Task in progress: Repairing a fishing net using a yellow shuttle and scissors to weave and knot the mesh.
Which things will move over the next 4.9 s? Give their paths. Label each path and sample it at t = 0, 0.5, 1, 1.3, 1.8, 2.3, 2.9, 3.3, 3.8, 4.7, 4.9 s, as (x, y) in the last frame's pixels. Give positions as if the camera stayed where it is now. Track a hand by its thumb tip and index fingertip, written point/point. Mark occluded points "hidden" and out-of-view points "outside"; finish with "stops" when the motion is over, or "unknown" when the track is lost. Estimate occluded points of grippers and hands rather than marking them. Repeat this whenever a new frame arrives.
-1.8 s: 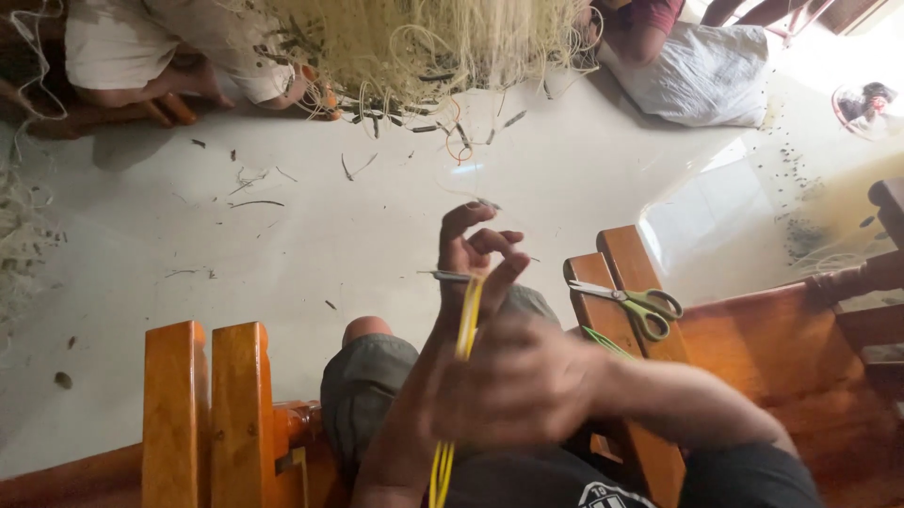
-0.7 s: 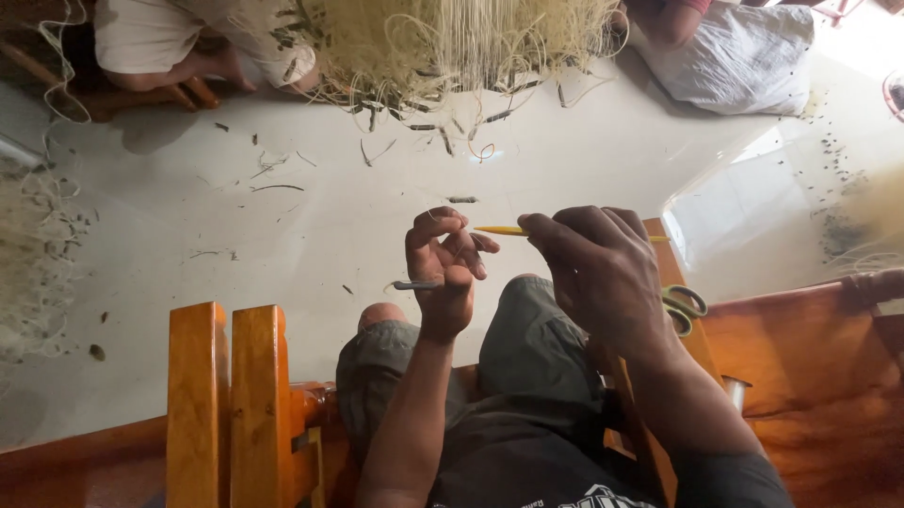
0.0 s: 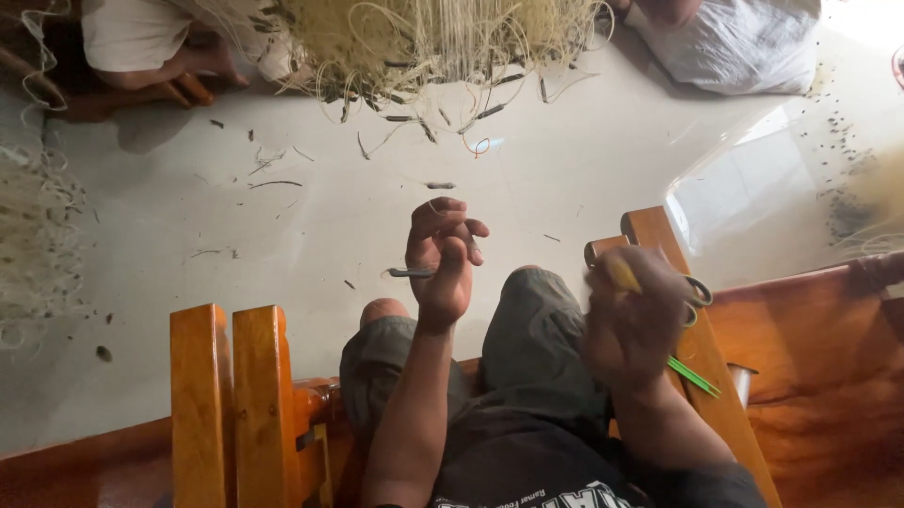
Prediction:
yellow netting shuttle: (621, 274) (487, 355) (482, 354) (480, 359) (487, 364) (462, 405) (516, 224) (462, 250) (596, 228) (507, 223) (510, 226)
clear fishing net with lead weights: (415, 272) (401, 279) (398, 285) (396, 290) (397, 291) (404, 289) (382, 278) (402, 265) (395, 243) (386, 260) (378, 280)
left hand: (453, 244)/(459, 218) (429, 260)/(454, 239) (426, 272)/(449, 248) (428, 279)/(448, 256) (433, 284)/(452, 266) (481, 282)/(454, 252) (415, 239)/(433, 248) (478, 234)/(472, 234) (460, 205)/(461, 214) (394, 231)/(425, 231) (403, 263)/(408, 242)
right hand: (603, 296)/(581, 271) (487, 344)/(462, 333) (482, 351)/(459, 337) (479, 355)/(457, 343) (487, 359)/(460, 348) (458, 439)/(434, 373) (508, 226)/(510, 215) (479, 245)/(475, 224) (572, 254)/(579, 217) (486, 213)/(448, 222) (482, 214)/(483, 215)

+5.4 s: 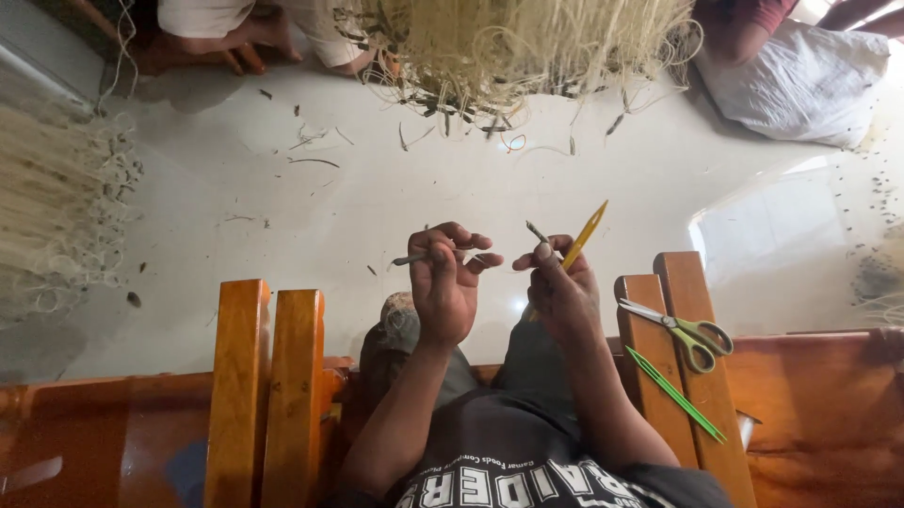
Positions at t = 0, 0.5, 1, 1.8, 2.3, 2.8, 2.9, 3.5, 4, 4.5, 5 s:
yellow netting shuttle: (568, 260) (548, 239) (530, 261) (550, 231) (527, 283) (752, 382) (707, 390) (545, 233) (503, 247) (577, 268) (523, 279)
clear fishing net with lead weights: (412, 258) (429, 271) (433, 262) (448, 262) (456, 257) (431, 249) (427, 249) (404, 249) (417, 250) (422, 258) (409, 263)
left hand: (437, 245)/(447, 244) (457, 260)/(464, 259) (464, 263)/(473, 263) (479, 264)/(485, 266) (466, 262)/(498, 263) (481, 259)/(465, 243) (494, 262)/(465, 239) (434, 233)/(439, 249) (449, 237)/(447, 253) (467, 260)/(458, 257) (456, 258)/(447, 265)
right hand: (542, 245)/(545, 247) (543, 242)/(545, 223) (509, 281)/(515, 256) (518, 245)/(546, 230) (509, 298)/(502, 291) (723, 379)/(712, 360) (654, 400)/(642, 371) (519, 231)/(498, 237) (490, 256)/(485, 228) (550, 269)/(544, 251) (514, 289)/(522, 291)

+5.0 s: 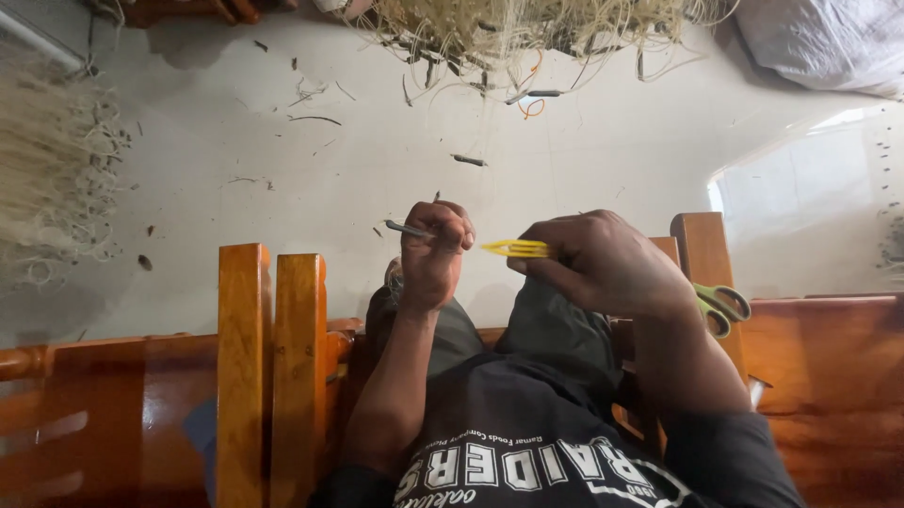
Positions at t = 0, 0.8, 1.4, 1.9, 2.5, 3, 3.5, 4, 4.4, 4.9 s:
yellow netting shuttle: (534, 248) (555, 151) (571, 167) (484, 310) (525, 224) (485, 245) (599, 310) (585, 347) (631, 278) (569, 248)
clear fishing net with lead weights: (411, 230) (414, 232) (415, 235) (416, 233) (419, 236) (439, 223) (437, 227) (440, 235) (441, 226) (481, 226)
left hand: (462, 224)/(452, 232) (465, 234)/(458, 233) (472, 235)/(466, 236) (488, 239)/(464, 233) (441, 235)/(467, 238) (446, 237)/(489, 228) (470, 231)/(498, 213) (499, 237)/(503, 223) (497, 227)/(495, 223) (526, 228)/(530, 225)
right hand: (523, 260)/(532, 261) (515, 177)/(493, 163) (519, 177)/(500, 166) (488, 340)/(462, 287) (527, 224)/(528, 219) (485, 252)/(493, 250) (569, 297)/(578, 298) (543, 342)/(521, 329) (583, 254)/(566, 241) (576, 218)/(541, 222)

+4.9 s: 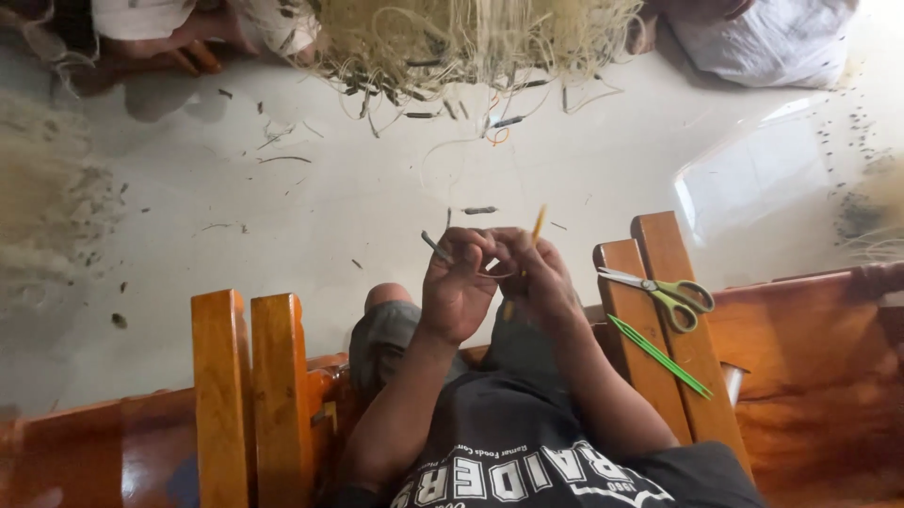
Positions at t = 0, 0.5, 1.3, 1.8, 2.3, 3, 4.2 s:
yellow netting shuttle: (525, 261) (671, 263) (629, 263) (568, 255) (589, 204) (520, 220) (493, 239)
clear fishing net with lead weights: (438, 250) (542, 234) (514, 236) (450, 274) (432, 271) (441, 269) (395, 256)
left hand: (478, 247)/(483, 244) (590, 230)/(594, 223) (548, 212)/(552, 207) (477, 261)/(472, 229) (447, 262)/(452, 227) (479, 283)/(456, 237) (406, 262)/(417, 223)
right hand: (526, 232)/(497, 239) (677, 229)/(661, 224) (633, 231)/(619, 226) (558, 224)/(549, 225) (581, 213)/(561, 186) (479, 250)/(473, 233) (464, 253)/(459, 235)

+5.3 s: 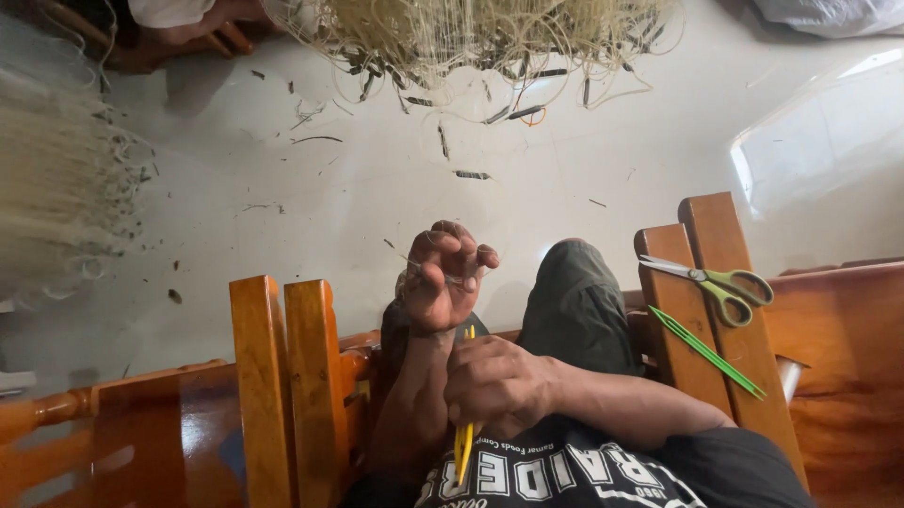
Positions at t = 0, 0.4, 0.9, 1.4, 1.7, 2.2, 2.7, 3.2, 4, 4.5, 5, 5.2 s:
yellow netting shuttle: (466, 405) (465, 375) (442, 332) (449, 335) (442, 431) (583, 273) (548, 220) (502, 263) (546, 319) (568, 235) (517, 251) (523, 213)
clear fishing net with lead weights: (425, 275) (423, 275) (422, 278) (425, 276) (438, 273) (415, 254) (411, 254) (444, 243) (454, 252) (413, 258) (392, 285) (399, 287)
left hand: (431, 269)/(453, 248) (436, 276)/(456, 254) (437, 283)/(457, 259) (447, 277)/(459, 255) (488, 273)/(465, 246) (441, 231)/(439, 215) (436, 228)/(440, 220) (486, 220)/(480, 216) (497, 232)/(488, 216) (422, 246)/(420, 246) (407, 268)/(410, 272) (410, 269)/(422, 276)
right hand: (479, 420)/(458, 413) (471, 375)/(460, 363) (454, 337)/(440, 332) (458, 342)/(444, 337) (458, 445)/(435, 450) (558, 301)/(545, 284) (516, 230)/(507, 219) (512, 262)/(513, 261) (558, 331)/(547, 319) (576, 251)/(569, 234) (513, 256)/(496, 258) (498, 222)/(485, 231)

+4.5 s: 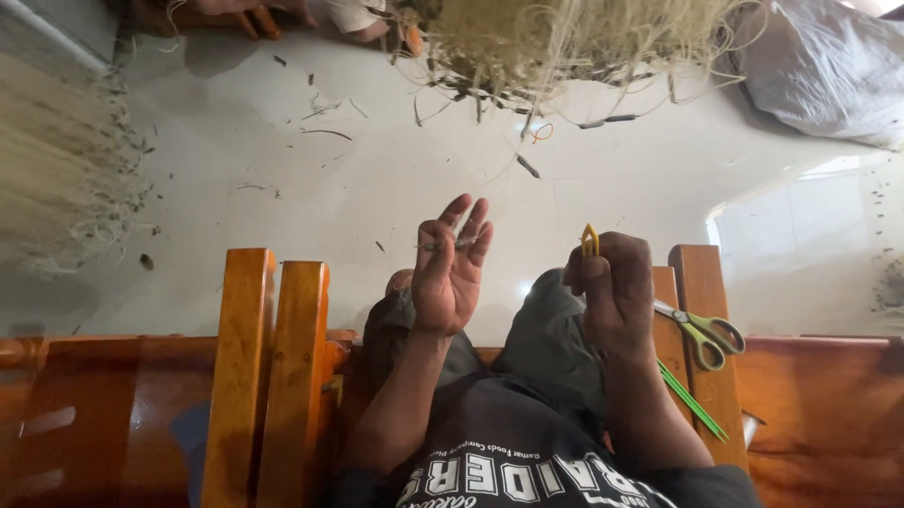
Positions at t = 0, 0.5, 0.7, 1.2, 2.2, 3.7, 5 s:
yellow netting shuttle: (589, 247) (548, 250) (562, 214) (520, 268) (511, 268) (554, 217) (528, 246)
clear fishing net with lead weights: (438, 246) (420, 265) (427, 267) (468, 254) (446, 239) (434, 233) (445, 241)
left hand: (449, 236)/(447, 236) (438, 251)/(438, 256) (442, 252)/(449, 261) (494, 260)/(488, 256) (473, 213)/(473, 218) (456, 218)/(457, 226) (476, 229)/(470, 234)
right hand: (595, 262)/(590, 246) (543, 254)/(527, 253) (537, 219)/(523, 226) (491, 293)/(491, 282) (519, 263)/(513, 254) (523, 221)/(517, 218) (521, 267)/(541, 273)

